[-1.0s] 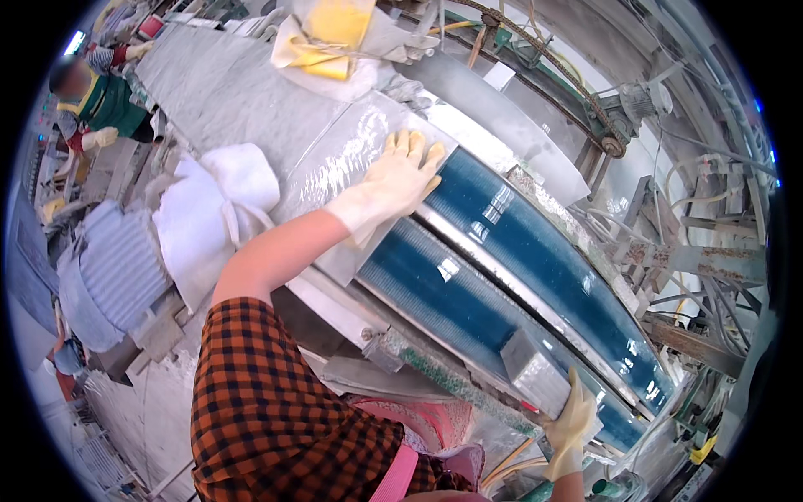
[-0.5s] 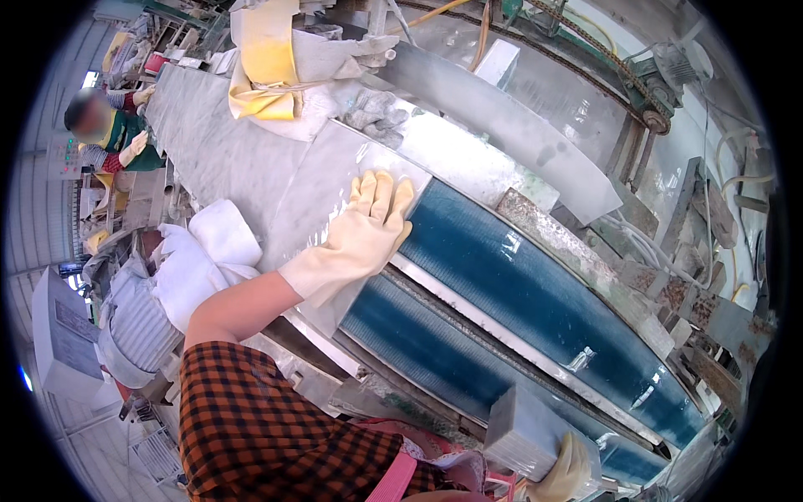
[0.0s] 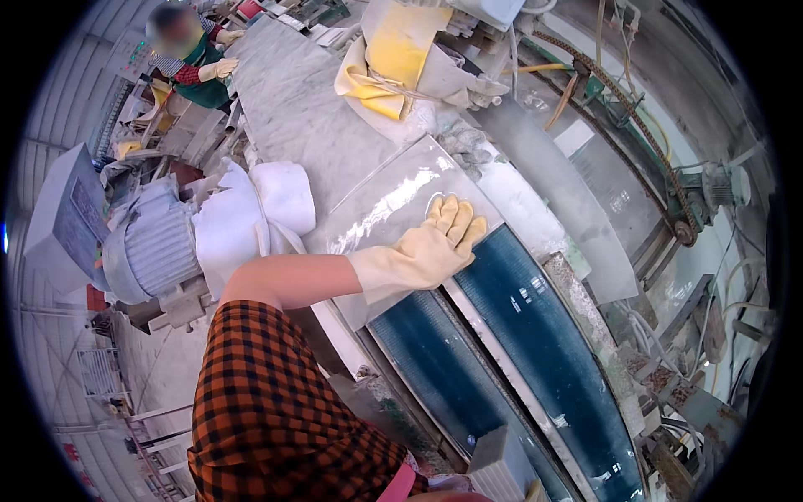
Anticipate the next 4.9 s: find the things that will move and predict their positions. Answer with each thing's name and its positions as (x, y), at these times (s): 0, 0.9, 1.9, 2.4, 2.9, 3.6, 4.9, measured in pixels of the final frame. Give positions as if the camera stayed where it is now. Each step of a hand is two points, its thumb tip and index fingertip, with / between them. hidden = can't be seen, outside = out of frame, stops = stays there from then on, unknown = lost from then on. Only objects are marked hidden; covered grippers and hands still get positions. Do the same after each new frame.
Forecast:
stack of grey marble strips: (501, 466) (524, 461) (546, 478) (542, 463) (537, 459) (551, 449) (255, 463)
left hand: (467, 255)/(477, 216) (488, 246)/(501, 215) (496, 458)/(548, 416) (507, 413)/(555, 375) (501, 403)/(526, 392) (503, 405)/(532, 391) (272, 477)/(280, 482)
right hand: outside/(580, 478) (518, 493)/(562, 467) outside outside/(574, 498) outside (537, 494)/(570, 490) (233, 435)/(237, 439)

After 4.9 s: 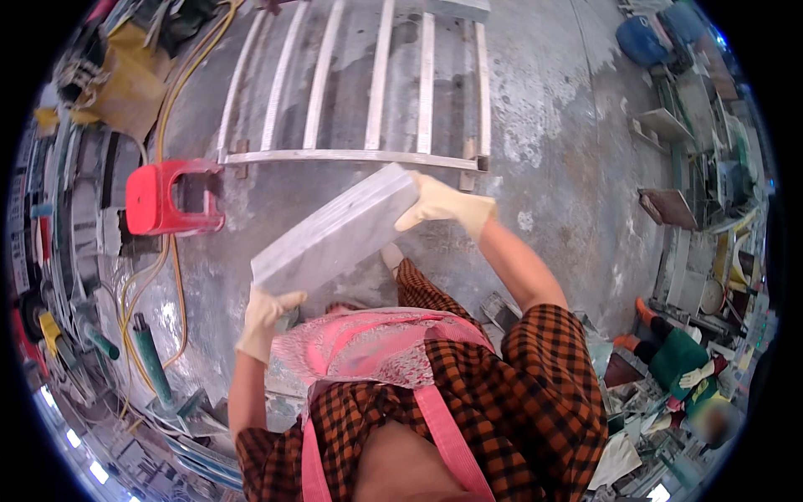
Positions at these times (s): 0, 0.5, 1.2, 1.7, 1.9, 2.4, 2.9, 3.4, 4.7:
stack of grey marble strips: (335, 232) (444, 61) outside outside outside outside outside outside outside
left hand: (306, 298)/(289, 261) (369, 174)/(366, 152) (405, 81)/(400, 79) (414, 10)/(412, 12) (404, 20)/(401, 12) (415, 5)/(408, 3) outside/(412, 8) (413, 11)/(402, 13) (341, 162)/(338, 165)
right hand: (401, 229)/(391, 183) (476, 149)/(472, 120) (485, 64)/(472, 53) (484, 29)/(481, 30) (477, 26)/(477, 27) (481, 10)/(482, 18) (482, 26)/(485, 21) (482, 12)/(482, 21) (533, 54)/(529, 60)

